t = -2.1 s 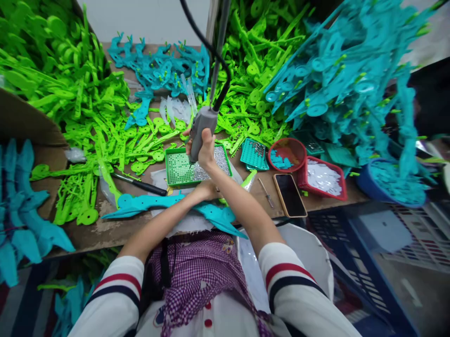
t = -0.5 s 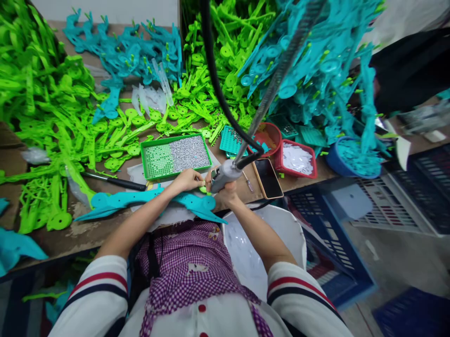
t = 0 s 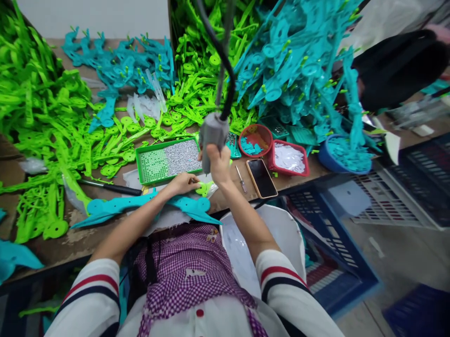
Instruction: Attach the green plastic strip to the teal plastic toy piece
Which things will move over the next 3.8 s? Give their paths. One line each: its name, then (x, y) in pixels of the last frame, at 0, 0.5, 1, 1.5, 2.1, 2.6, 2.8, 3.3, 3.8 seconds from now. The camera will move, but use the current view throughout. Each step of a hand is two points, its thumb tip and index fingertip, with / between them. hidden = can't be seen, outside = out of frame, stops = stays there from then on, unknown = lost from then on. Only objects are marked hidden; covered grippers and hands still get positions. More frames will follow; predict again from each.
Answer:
gray electric screwdriver: (212, 139) (152, 98) stops
green plastic strip: (210, 186) (223, 179) (224, 180) (219, 184) (218, 182) stops
left hand: (200, 188)/(199, 186) (201, 192)/(200, 185) (199, 186)/(202, 181) (204, 187)/(206, 182) (208, 186)/(208, 182) (204, 186)/(203, 182) (203, 185)/(203, 180) (200, 182)/(200, 181) (194, 181)/(195, 183)
right hand: (207, 145)/(198, 151) (240, 151)/(241, 150) (246, 176)/(238, 170) (218, 185)/(216, 180) (215, 184)/(214, 181) (207, 185)/(208, 183) (208, 184)/(209, 181) (201, 184)/(198, 180) (202, 184)/(199, 180)

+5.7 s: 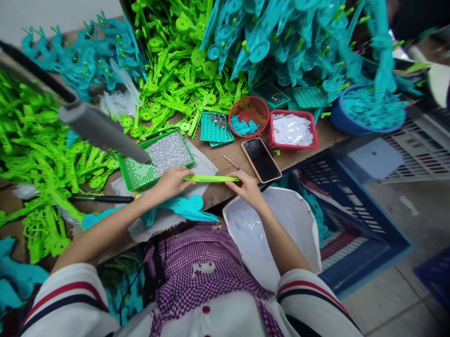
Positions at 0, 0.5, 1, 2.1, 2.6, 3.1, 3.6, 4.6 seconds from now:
green plastic strip: (212, 178) (212, 179) (216, 164) (221, 166) (216, 176) (219, 173) (208, 174) (216, 177)
left hand: (193, 181)/(194, 176) (194, 182)/(195, 178) (197, 174)/(197, 168) (180, 208)/(189, 197) (175, 205)/(186, 198) (173, 207)/(186, 202) stops
right hand: (225, 180)/(224, 177) (221, 180)/(221, 176) (233, 168)/(231, 162) (216, 171)/(218, 170) (214, 189)/(214, 183) (218, 186)/(214, 180) (206, 191)/(204, 186) (211, 193)/(211, 188)

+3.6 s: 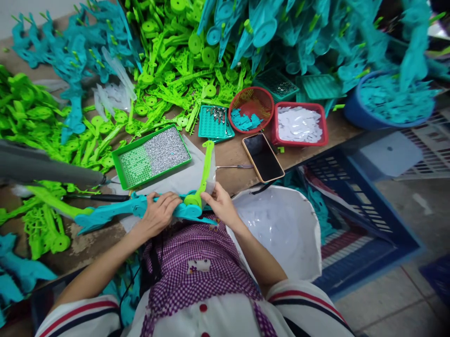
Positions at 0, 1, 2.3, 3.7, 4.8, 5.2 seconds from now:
left hand: (169, 207)/(182, 200) (167, 207)/(181, 202) (168, 206)/(181, 202) (165, 202)/(168, 183) (165, 212)/(166, 198) (175, 203)/(176, 199)
right hand: (201, 192)/(201, 186) (207, 194)/(208, 189) (204, 185)/(209, 185) (200, 211)/(204, 192) (188, 204)/(181, 189) (188, 204)/(182, 190)

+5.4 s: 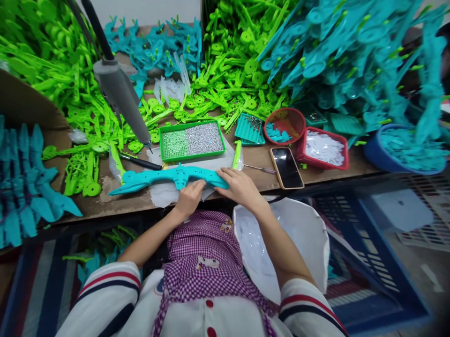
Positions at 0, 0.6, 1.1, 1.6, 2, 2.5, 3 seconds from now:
left hand: (203, 185)/(208, 182) (206, 194)/(214, 182) (196, 180)/(205, 168) (209, 188)/(219, 170) (212, 178)/(218, 168) stops
right hand: (216, 187)/(215, 171) (218, 184)/(215, 170) (229, 191)/(234, 176) (223, 196)/(219, 191) (216, 193)/(211, 183) (209, 191)/(203, 179) (207, 190)/(202, 181)

